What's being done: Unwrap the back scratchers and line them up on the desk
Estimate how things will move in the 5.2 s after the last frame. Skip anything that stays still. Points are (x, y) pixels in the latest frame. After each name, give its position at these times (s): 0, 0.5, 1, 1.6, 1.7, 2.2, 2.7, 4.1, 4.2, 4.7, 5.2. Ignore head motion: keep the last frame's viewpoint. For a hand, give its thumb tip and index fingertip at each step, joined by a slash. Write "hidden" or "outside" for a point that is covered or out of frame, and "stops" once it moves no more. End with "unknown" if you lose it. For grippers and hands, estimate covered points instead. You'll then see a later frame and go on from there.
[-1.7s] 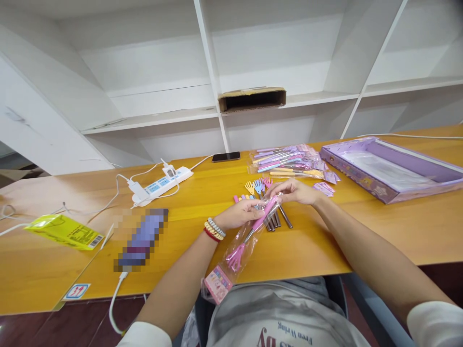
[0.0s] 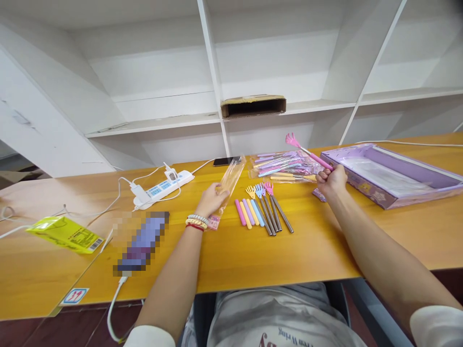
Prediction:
pink telescopic back scratcher: (305, 151) (294, 142) (302, 157) (284, 187) (281, 186) (272, 187) (265, 195) (288, 180) (288, 179) (269, 178) (264, 180)
pink handle grip: (321, 162) (300, 161) (294, 176) (263, 195) (260, 192) (248, 191) (244, 199) hidden hidden hidden hidden
clear plastic wrapper: (227, 188) (223, 194) (220, 199) stops
left hand: (228, 192)/(223, 186) (217, 196)/(214, 193) (235, 194)/(233, 191) (254, 201)/(252, 201) (248, 198)/(248, 198) (234, 188)/(234, 195) (251, 199)/(241, 204) (217, 186)/(213, 197) (204, 183)/(200, 196) (182, 184)/(182, 194) (196, 182)/(197, 192)
right hand: (333, 162)/(333, 170) (305, 173)/(300, 168) (284, 183)/(287, 186) (283, 177)/(280, 185) (287, 177)/(283, 182) (278, 181)/(278, 192) (268, 191)/(269, 203) (387, 150)/(373, 164) (388, 153)/(375, 165) (358, 153)/(354, 159) (334, 156)/(329, 159)

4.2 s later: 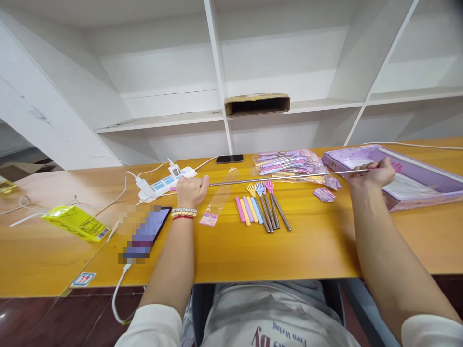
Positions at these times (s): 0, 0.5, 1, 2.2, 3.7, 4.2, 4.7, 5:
pink telescopic back scratcher: (288, 177) (269, 176) (264, 178) (265, 174) (257, 191) (269, 172) (273, 174) (257, 184)
left hand: (205, 179)/(201, 192) (185, 179)/(184, 189) (198, 178)/(198, 188) (202, 178)/(200, 189) (251, 186)/(244, 198) (191, 179)/(192, 189) (193, 178)/(193, 189) (248, 183)/(238, 196)
right hand: (392, 154)/(377, 167) (361, 153)/(357, 159) (335, 156)/(330, 159) (337, 154)/(336, 156) (268, 187)/(267, 190) (362, 148)/(354, 156) (368, 154)/(357, 159) (270, 184)/(270, 184)

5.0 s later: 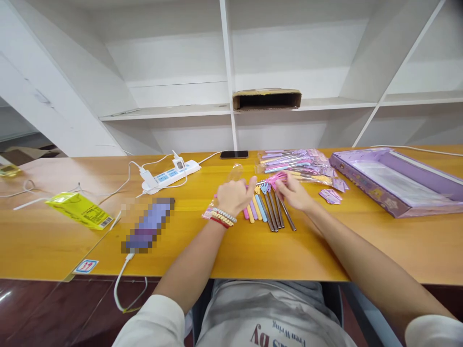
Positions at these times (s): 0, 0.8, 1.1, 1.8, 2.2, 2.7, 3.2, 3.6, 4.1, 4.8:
pink telescopic back scratcher: (263, 181) (290, 183) (290, 185) (282, 205) (284, 178) (301, 185) (367, 177) (325, 174) (321, 182) (318, 182)
pink handle grip: hidden (267, 190) (269, 189) (258, 197) (268, 186) (276, 198) (244, 178) (264, 193) (260, 200) (256, 201)
left hand: (255, 179)/(242, 192) (270, 195)/(263, 195) (266, 195)/(259, 195) (259, 199)/(251, 205) (269, 190)/(262, 194) (279, 207)/(274, 207) (249, 190)/(235, 191) (254, 193)/(241, 198) (255, 199)/(246, 201) (248, 178)/(247, 187)
right hand: (277, 182)/(277, 182) (278, 184)/(282, 195) (275, 180)/(286, 195) (266, 201)/(284, 211) (279, 169)/(280, 175) (283, 179)/(299, 186) (399, 164)/(414, 180) (384, 156)/(343, 171) (379, 166)/(340, 177) (372, 169)/(337, 175)

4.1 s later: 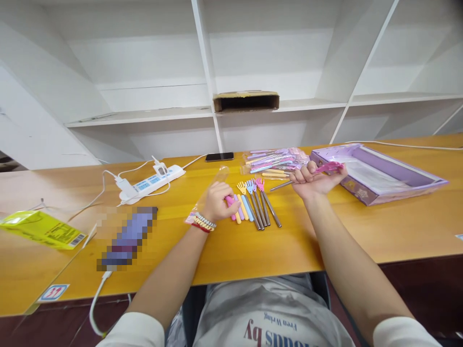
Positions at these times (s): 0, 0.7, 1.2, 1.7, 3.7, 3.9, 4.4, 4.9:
pink telescopic back scratcher: (300, 179) (299, 179) (298, 179) (291, 181) (253, 173) (249, 180) (259, 184) (260, 190)
pink handle grip: (230, 202) (229, 204) (232, 210) (224, 217) stops
left hand: (240, 201)/(232, 203) (232, 181)/(233, 189) (229, 193)/(223, 199) (228, 186)/(222, 194) (188, 179)/(190, 181) (216, 185)/(216, 191) (240, 194)/(237, 202) (256, 212)/(246, 215)
right hand: (348, 161)/(316, 174) (343, 164)/(315, 172) (338, 163)/(311, 171) (321, 160)/(305, 175) (324, 161)/(325, 163) (277, 173)/(280, 174) (269, 177)/(272, 170) (261, 181)/(260, 184)

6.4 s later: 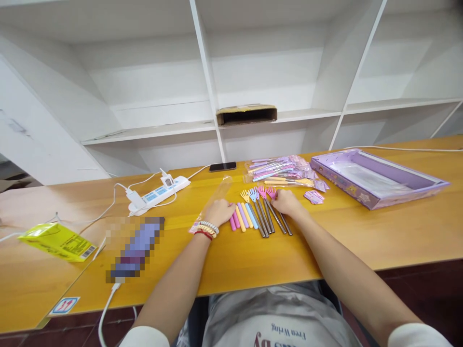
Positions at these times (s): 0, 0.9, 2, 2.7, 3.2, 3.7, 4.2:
clear plastic wrapper: (219, 194) (219, 195) (244, 205) (252, 176) (270, 255) (269, 259) (261, 256)
small pink label card: (195, 227) hidden (214, 230) (221, 184) (237, 199) (248, 205) (247, 212)
left hand: (234, 204)/(230, 215) (215, 200)/(208, 201) (241, 201)/(239, 201) (221, 187)/(218, 185) (237, 195)/(234, 193) (246, 198)/(247, 204) (250, 202)/(247, 209)
right hand: (273, 202)/(276, 201) (273, 203)/(275, 203) (263, 188)/(263, 195) (287, 176)/(282, 174) (267, 197)/(254, 205) (251, 212)/(248, 208) (253, 208)/(250, 205)

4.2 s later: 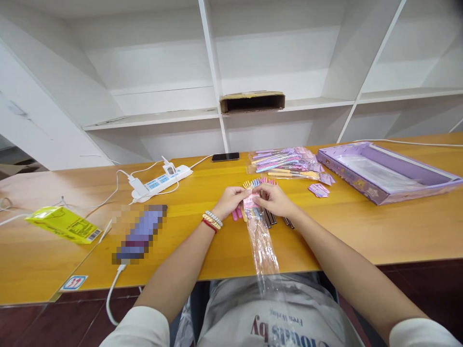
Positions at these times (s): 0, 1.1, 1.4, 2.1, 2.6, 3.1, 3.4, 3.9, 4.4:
clear plastic wrapper: (263, 246) (230, 244) (224, 247) (226, 246) (227, 248) (225, 247) (227, 247) (231, 245) (229, 243)
small pink label card: (250, 201) (255, 194) (264, 184) (268, 183) (273, 184) (315, 186) (316, 186) stops
left hand: (253, 192)/(250, 200) (254, 202)/(253, 196) (250, 200)/(250, 195) (242, 189)/(239, 180) (243, 189)/(239, 188) (244, 192)/(243, 186) (248, 194)/(245, 186) (253, 194)/(251, 188) (254, 196)/(249, 187)
right hand: (256, 199)/(252, 196) (258, 194)/(262, 193) (268, 183)/(272, 185) (271, 183)/(270, 180) (277, 184)/(275, 186) (316, 183)/(317, 182) (312, 181)/(318, 180) (255, 193)/(259, 200) (253, 202)/(257, 200)

